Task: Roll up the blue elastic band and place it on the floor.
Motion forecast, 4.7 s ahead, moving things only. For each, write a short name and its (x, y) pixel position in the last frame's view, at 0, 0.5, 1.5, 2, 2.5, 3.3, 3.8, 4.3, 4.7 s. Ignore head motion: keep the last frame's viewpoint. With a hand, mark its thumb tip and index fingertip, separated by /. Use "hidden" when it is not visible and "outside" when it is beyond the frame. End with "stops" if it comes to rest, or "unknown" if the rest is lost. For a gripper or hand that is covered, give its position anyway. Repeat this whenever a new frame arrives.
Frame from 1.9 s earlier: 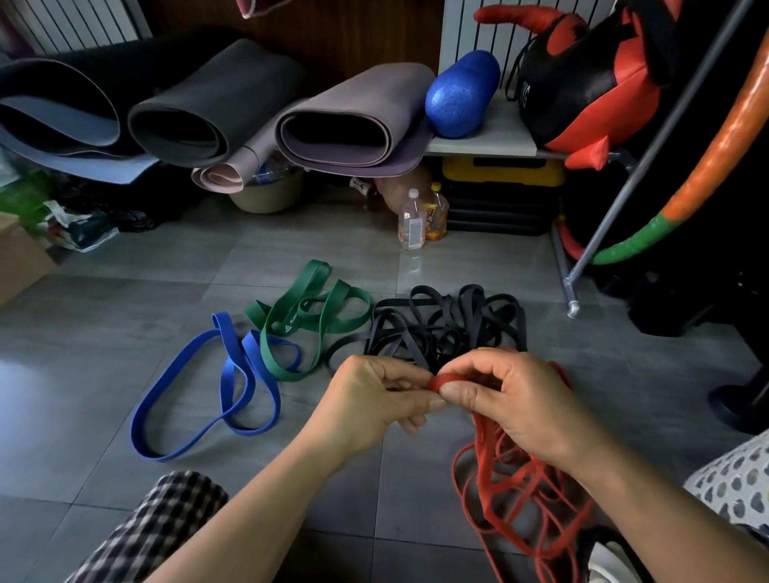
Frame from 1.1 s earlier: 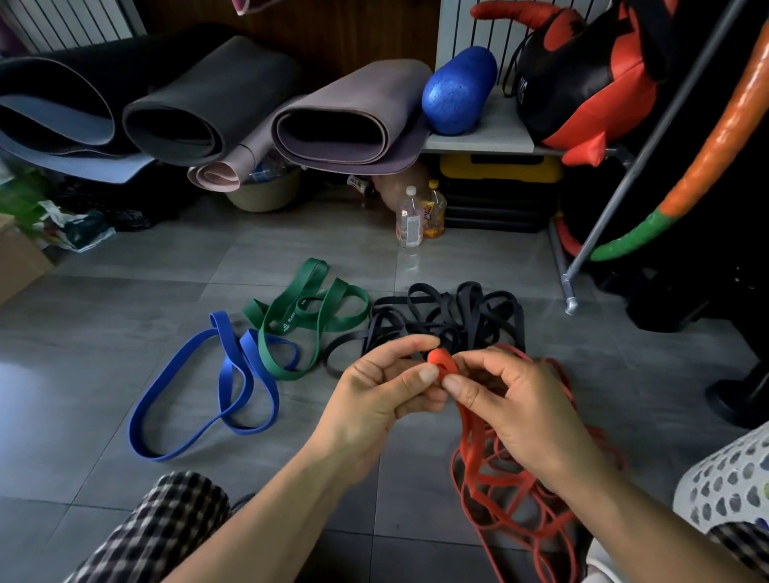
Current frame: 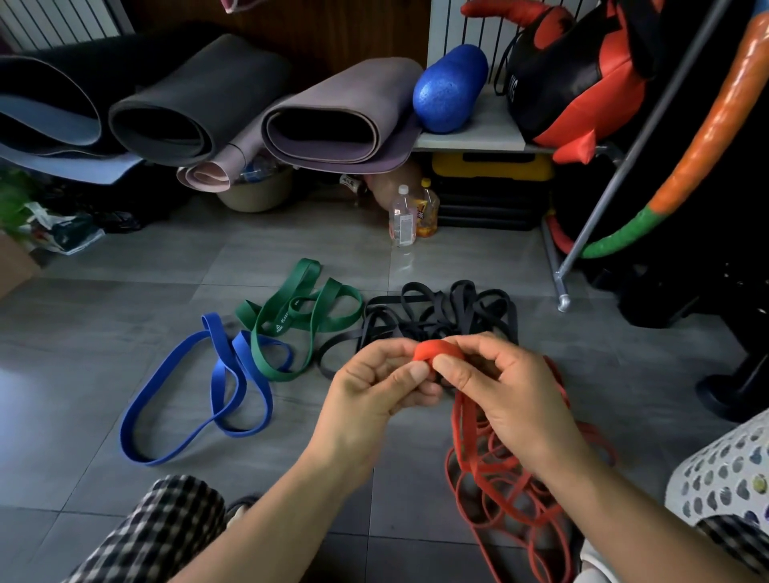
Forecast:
red elastic band: (435, 353) (444, 372) (437, 356) (438, 358) (426, 352) (429, 352) (436, 364) (424, 345) (424, 351)
left hand: (427, 371)/(430, 352) (421, 381)/(438, 351) (422, 370)/(427, 349) (424, 373)/(427, 340) (415, 362)/(419, 344) (408, 359)/(412, 344) (416, 377)/(422, 343) (409, 353)/(412, 329) (416, 368)/(416, 342)
right hand: (430, 359)/(428, 341) (421, 378)/(426, 361) (425, 371)/(426, 344) (429, 368)/(433, 363) (428, 367)/(418, 353) (433, 362)/(423, 340) (439, 368)/(438, 361) (438, 359)/(428, 342) (429, 361)/(423, 347)

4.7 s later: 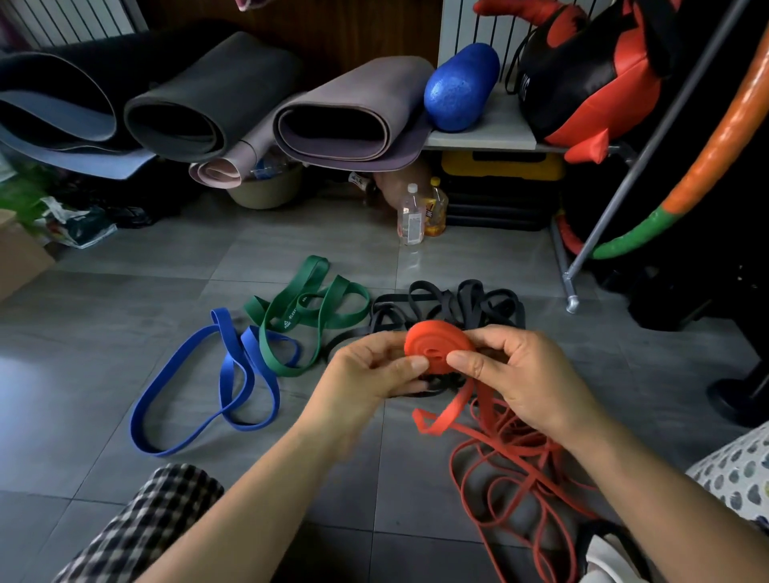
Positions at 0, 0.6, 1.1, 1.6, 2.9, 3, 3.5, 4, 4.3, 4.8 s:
red elastic band: (436, 346) (433, 342) (436, 375) (428, 337) (435, 337) (438, 357) (428, 328) (433, 332) (436, 363) (425, 324)
left hand: (428, 363)/(428, 337) (417, 349)/(422, 328) (421, 377)/(434, 336) (409, 341)/(412, 322) (419, 348)/(418, 322) (418, 360)/(421, 316) (402, 332)/(410, 314) (413, 342)/(417, 328) (421, 362)/(426, 340) (401, 334)/(407, 328)
right hand: (442, 356)/(435, 342) (448, 360)/(438, 340) (434, 378)/(436, 363) (444, 349)/(444, 332) (446, 339)/(442, 326) (444, 357)/(440, 340) (454, 342)/(446, 321) (445, 340)/(444, 322) (441, 362)/(435, 337) (455, 339)/(444, 330)

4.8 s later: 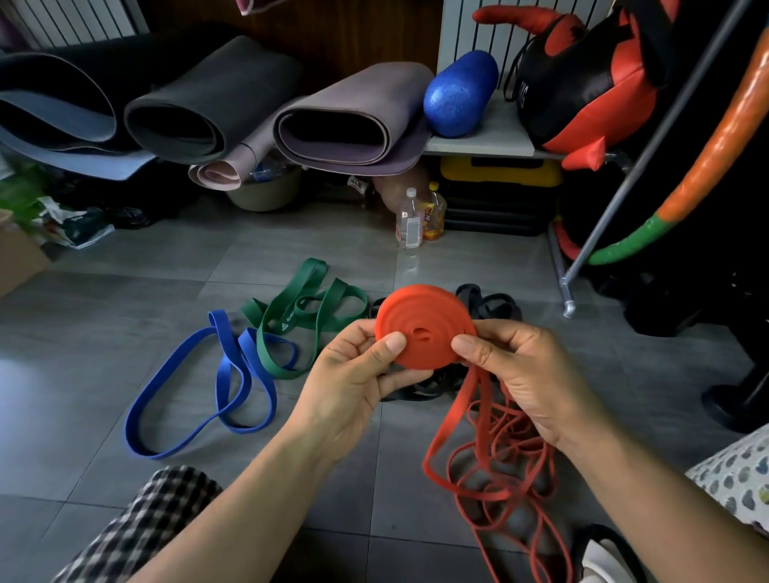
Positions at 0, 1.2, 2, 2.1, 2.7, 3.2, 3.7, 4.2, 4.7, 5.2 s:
red elastic band: (424, 328) (427, 337) (412, 324) (413, 328) (414, 326) (402, 314) (405, 322) (397, 380) (394, 364) (387, 353)
left hand: (400, 338)/(407, 332) (408, 350)/(406, 319) (397, 342)/(407, 326) (400, 345)/(410, 330) (393, 331)/(394, 316) (383, 323)/(389, 321) (389, 332)/(395, 324) (407, 343)/(404, 331) (397, 323)/(397, 315) (366, 304)/(373, 312)
right hand: (454, 343)/(443, 334) (448, 341)/(443, 337) (446, 340)/(433, 327) (446, 340)/(437, 327) (454, 339)/(448, 320) (439, 341)/(430, 340) (440, 337)/(436, 334) (421, 383)/(428, 381) (436, 369)/(426, 352) (417, 351)/(406, 348)

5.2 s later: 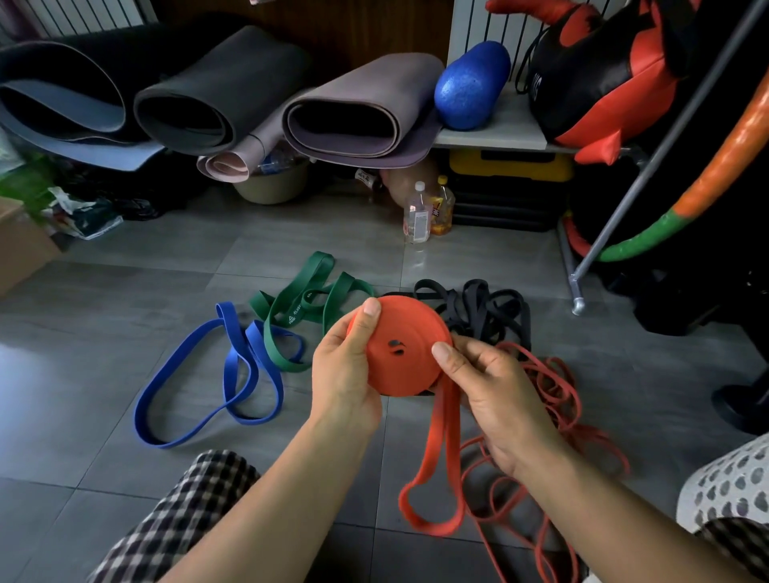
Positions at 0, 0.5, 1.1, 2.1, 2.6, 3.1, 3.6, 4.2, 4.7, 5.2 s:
red elastic band: (399, 346) (428, 396) (403, 343) (394, 348) (403, 389) (341, 332) (338, 335) (392, 378) (395, 337) (415, 327)
left hand: (379, 297)/(386, 304) (450, 344)/(445, 348) (381, 288)/(389, 308) (377, 289)/(380, 294) (421, 332)/(429, 323) (328, 274)/(334, 267) (323, 277)/(329, 274) (418, 335)/(425, 318) (380, 280)/(384, 272) (382, 283)/(389, 282)
right hand: (431, 344)/(419, 341) (447, 369)/(435, 368) (435, 344)/(430, 351) (429, 354)/(418, 365) (438, 371)/(425, 376) (478, 372)/(487, 374) (555, 330)/(536, 350) (426, 357)/(411, 338) (440, 325)/(418, 327) (452, 318)/(441, 326)

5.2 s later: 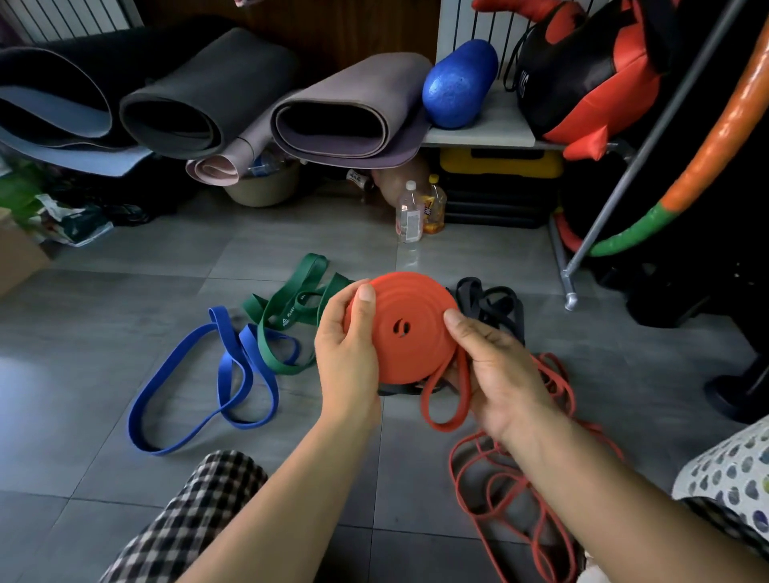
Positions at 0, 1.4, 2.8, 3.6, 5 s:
red elastic band: (402, 327) (390, 459) (345, 434) stops
left hand: (368, 283)/(376, 282) (366, 438)/(368, 447) (362, 455)/(320, 429) (362, 460)/(319, 431) (365, 456)/(331, 419)
right hand: (439, 317)/(429, 325) (424, 437)/(420, 437) (367, 449)/(370, 440) (372, 446)/(376, 430) (372, 400)/(374, 409)

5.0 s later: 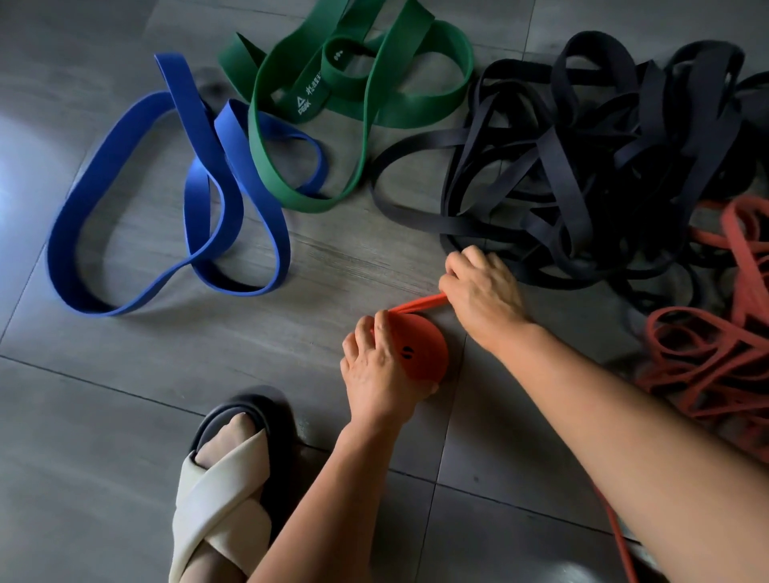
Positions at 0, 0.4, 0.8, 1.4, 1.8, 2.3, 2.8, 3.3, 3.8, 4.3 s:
tangled red elastic band: (715, 355) (715, 355) (715, 355) (715, 355) (715, 355) (715, 355) (715, 355) (715, 355) (733, 371) outside
left hand: (436, 377)/(382, 305) (439, 374)/(381, 302) (437, 374)/(380, 301) (434, 380)/(378, 310) (434, 374)/(379, 309) (436, 380)/(380, 311) (438, 383)/(378, 311) (439, 378)/(375, 306) (512, 408)/(468, 347) outside/(597, 519)
right hand: (463, 288)/(461, 302) (450, 345)/(455, 347) (463, 342)/(464, 331) (452, 354)/(446, 357) (456, 359)/(454, 360) (446, 365)/(460, 355) (462, 334)/(473, 333) (472, 301)/(488, 308) (573, 461)/(599, 458) outside

